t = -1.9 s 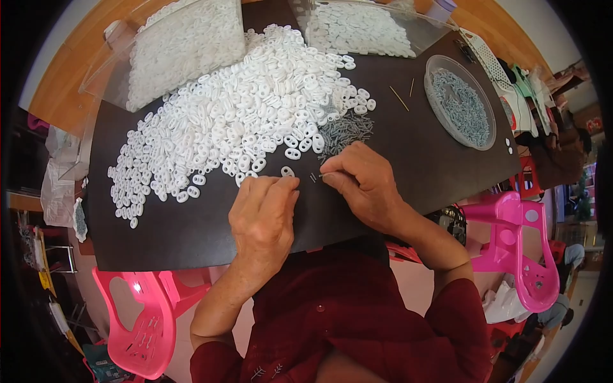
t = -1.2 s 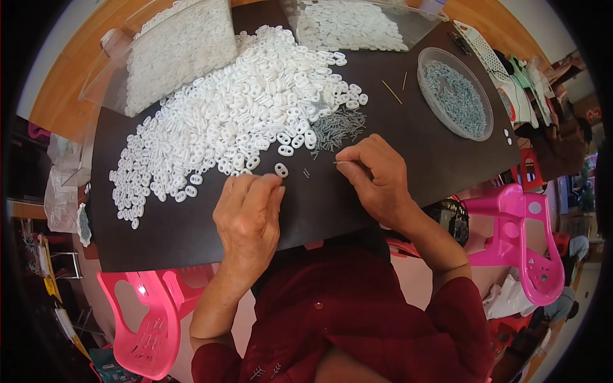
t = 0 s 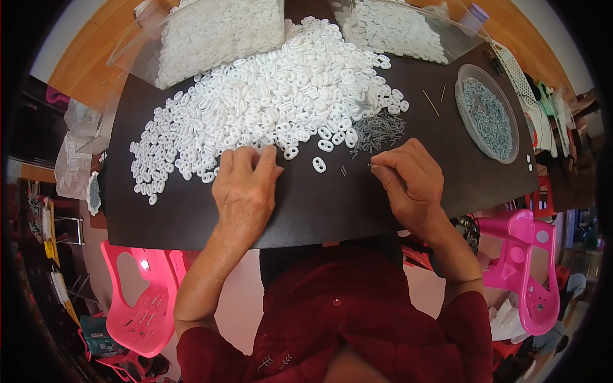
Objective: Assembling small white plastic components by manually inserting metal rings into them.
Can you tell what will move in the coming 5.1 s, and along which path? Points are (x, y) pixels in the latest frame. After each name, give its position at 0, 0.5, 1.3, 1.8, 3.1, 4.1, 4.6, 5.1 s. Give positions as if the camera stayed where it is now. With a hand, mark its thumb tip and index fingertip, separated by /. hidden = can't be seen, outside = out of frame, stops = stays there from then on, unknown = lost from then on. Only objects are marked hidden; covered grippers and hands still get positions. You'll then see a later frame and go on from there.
white oval two-hole shell: (290, 152) (298, 161) (305, 166) stops
small white plastic insert: hidden hidden hidden (293, 170) (302, 173) (300, 172) (306, 170) (298, 170)
small grey metal spring: (371, 165) (374, 170) (354, 180) (347, 184) (320, 177) (308, 174) stops
left hand: (273, 170)/(274, 148) (269, 159)/(282, 148) (275, 159)/(283, 152) (277, 172)/(284, 157) (305, 173)/(305, 162) (304, 174)/(304, 167) (307, 171)/(306, 164) (295, 170)/(300, 162)
right hand: (380, 165)/(381, 161) (382, 170)/(384, 166) (363, 178)/(363, 175) (357, 182)/(356, 179) (330, 179)/(329, 173) (319, 176)/(318, 172) (318, 172)/(318, 171) (313, 171)/(310, 168)

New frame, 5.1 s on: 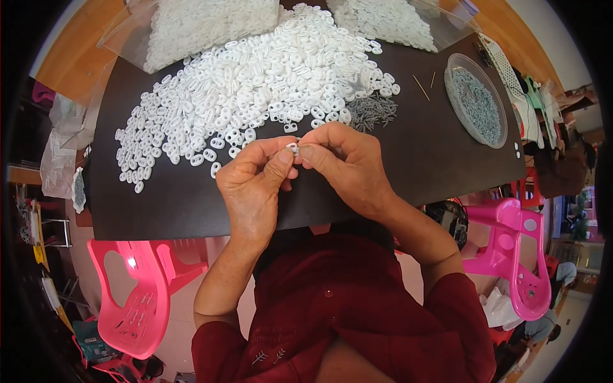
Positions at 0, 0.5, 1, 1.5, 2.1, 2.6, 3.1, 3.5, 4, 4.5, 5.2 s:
white oval two-hole shell: (312, 143) (312, 143) (310, 146) (301, 142) (302, 140) (302, 146) (306, 141) (311, 139) (305, 147) (308, 140) (295, 145)
small white plastic insert: (292, 148) (255, 136) (267, 149) (284, 148) (282, 147) (284, 146) (286, 148) (286, 149) (290, 154) (293, 162) (289, 158)
small grey metal spring: (298, 150) (263, 134) (276, 147) (290, 149) (289, 146) (291, 147) (293, 147) (292, 148) (292, 148) (297, 156) (293, 155)
left hand: (289, 147)/(293, 141) (253, 134)/(257, 128) (263, 149)/(266, 141) (278, 147)/(285, 141) (277, 148)/(280, 138) (277, 143)/(286, 137) (280, 145)/(287, 137) (276, 148)/(281, 141) (277, 152)/(278, 144) (284, 158)/(277, 144) (287, 160)/(272, 139)
right hand: (306, 149)/(303, 147) (350, 125)/(346, 118) (316, 152)/(318, 143) (312, 151)/(305, 133) (310, 148)/(308, 129) (310, 149)/(304, 135) (312, 145)/(306, 128) (323, 141)/(318, 130) (311, 149)/(301, 138) (316, 140)/(303, 129) (305, 145)/(297, 135)

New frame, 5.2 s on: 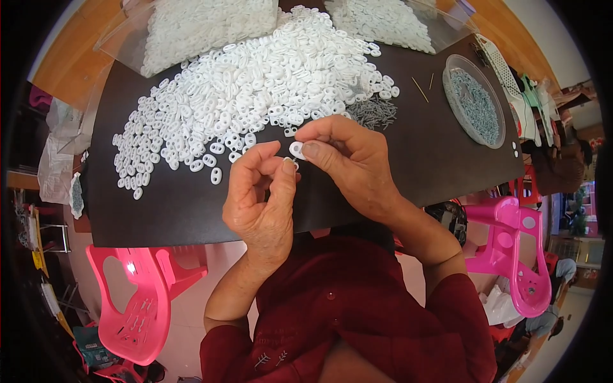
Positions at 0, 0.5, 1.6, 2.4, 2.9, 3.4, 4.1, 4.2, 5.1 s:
white oval two-hole shell: (298, 150) (297, 151) (292, 156) (288, 157) (287, 157) (291, 163) (294, 165) (294, 162) hidden
left hand: (290, 165)/(273, 144) (291, 162)/(283, 140) (284, 167)/(280, 143) (280, 168)/(277, 145) (277, 166)/(275, 144) (281, 169)/(279, 146) (273, 172)/(274, 151) (275, 169)/(281, 150) (235, 167)/(233, 155)
right hand: (308, 150)/(299, 140) (313, 150)/(306, 144) (300, 171)/(295, 146) (296, 169)/(292, 141) (294, 168)/(294, 141) (288, 170)/(294, 147) (289, 181)/(298, 151) (293, 174)/(300, 148) outside

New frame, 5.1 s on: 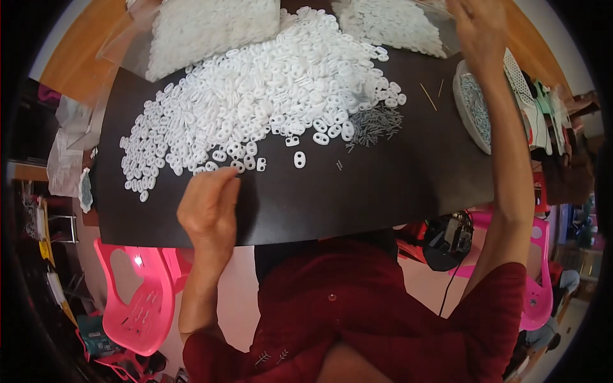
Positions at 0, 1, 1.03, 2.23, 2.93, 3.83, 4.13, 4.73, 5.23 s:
small white plastic insert: (261, 164) hidden hidden (276, 155) (270, 150) (287, 158) (286, 168) (286, 175) (294, 188)
small grey metal spring: (339, 166) (329, 167) (329, 166) hidden hidden (296, 155) (292, 169) (293, 181) (297, 191)
left hand: (232, 181)/(230, 170) (275, 173)/(275, 172) (276, 175)/(275, 173) (283, 161)/(273, 143) (273, 155)/(257, 133) (287, 163)/(286, 146) (285, 173)/(285, 154) (286, 182)/(284, 163) (292, 193)/(290, 181)
right hand: (455, 2)/outside (337, 166)/(338, 165) (336, 164)/(339, 164) (357, 139)/(352, 131) (302, 162)/(301, 156) (308, 156)/(307, 147) (301, 169)/(300, 152) (303, 181)/(303, 165) (304, 192)/(303, 178)

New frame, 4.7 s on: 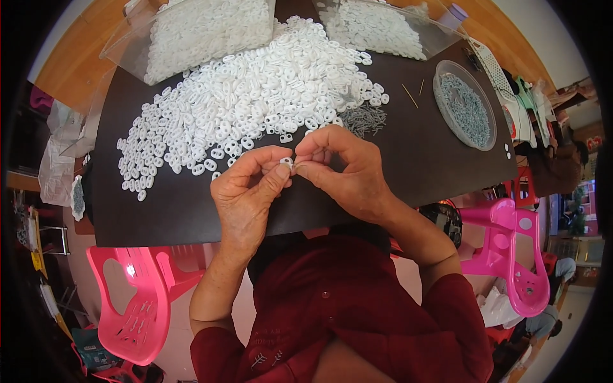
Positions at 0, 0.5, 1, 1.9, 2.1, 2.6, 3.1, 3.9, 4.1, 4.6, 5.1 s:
white oval two-hole shell: (289, 158) (289, 158) (289, 158) (289, 158) (289, 158) (286, 159) (295, 148) (298, 150) (302, 149) (295, 155) (291, 160)
small white plastic insert: (286, 163) (294, 175) (292, 168) (282, 169) (257, 170) (259, 172) (273, 166) (287, 164) stops
small grey metal spring: (294, 166) (298, 173) (301, 171) (273, 169) (266, 168) (267, 170) (278, 161) (289, 157) (288, 158) (289, 163) hidden
left hand: (287, 167)/(285, 150) (293, 177)/(291, 166) (292, 172)/(288, 155) (285, 171)/(281, 160) (259, 173)/(255, 158) (255, 169)/(255, 161) (268, 163)/(268, 152) (281, 160)/(283, 147) (281, 161)/(281, 150) (284, 169)/(276, 151) (289, 170)/(280, 150)
right hand: (302, 167)/(302, 152) (303, 176)/(303, 163) (308, 173)/(308, 159) (295, 165)/(297, 163) (304, 148)/(299, 139) (294, 160)/(299, 155) (301, 154)/(292, 137) (303, 149)/(294, 143) (307, 150)/(297, 143) (303, 153)/(295, 147) (299, 159)/(293, 152)

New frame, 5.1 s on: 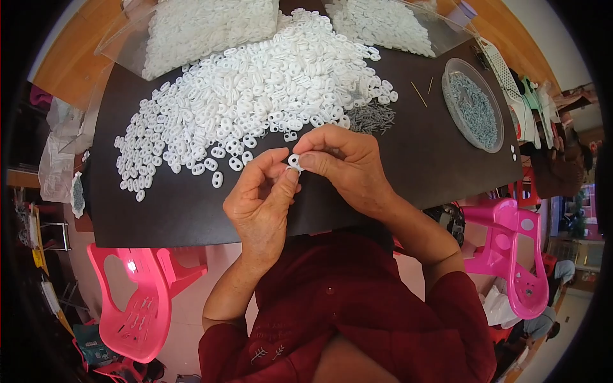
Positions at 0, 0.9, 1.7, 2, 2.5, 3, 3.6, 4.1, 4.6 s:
white oval two-hole shell: (296, 161) (295, 162) (290, 168) (289, 169) (286, 168) (284, 177) (287, 179) (281, 176) (285, 171)
small white plastic insert: (293, 169) (297, 170) (291, 176) (291, 177) (289, 176) (286, 184) (288, 186) (284, 184) hidden
left hand: (294, 172)/(284, 151) (286, 168)/(283, 149) (284, 176)/(280, 152) (278, 175)/(278, 155) (272, 176)/(275, 159) (270, 181)/(274, 163) (271, 177)/(279, 165) (262, 182)/(271, 164) (267, 172)/(276, 160)
right hand: (305, 160)/(298, 152) (300, 178)/(296, 149) (292, 184)/(293, 155) (290, 183)/(292, 156) (288, 182)/(290, 155) (288, 185)/(290, 163) (287, 188)/(291, 170) (285, 186)/(287, 164) (292, 176)/(292, 157)

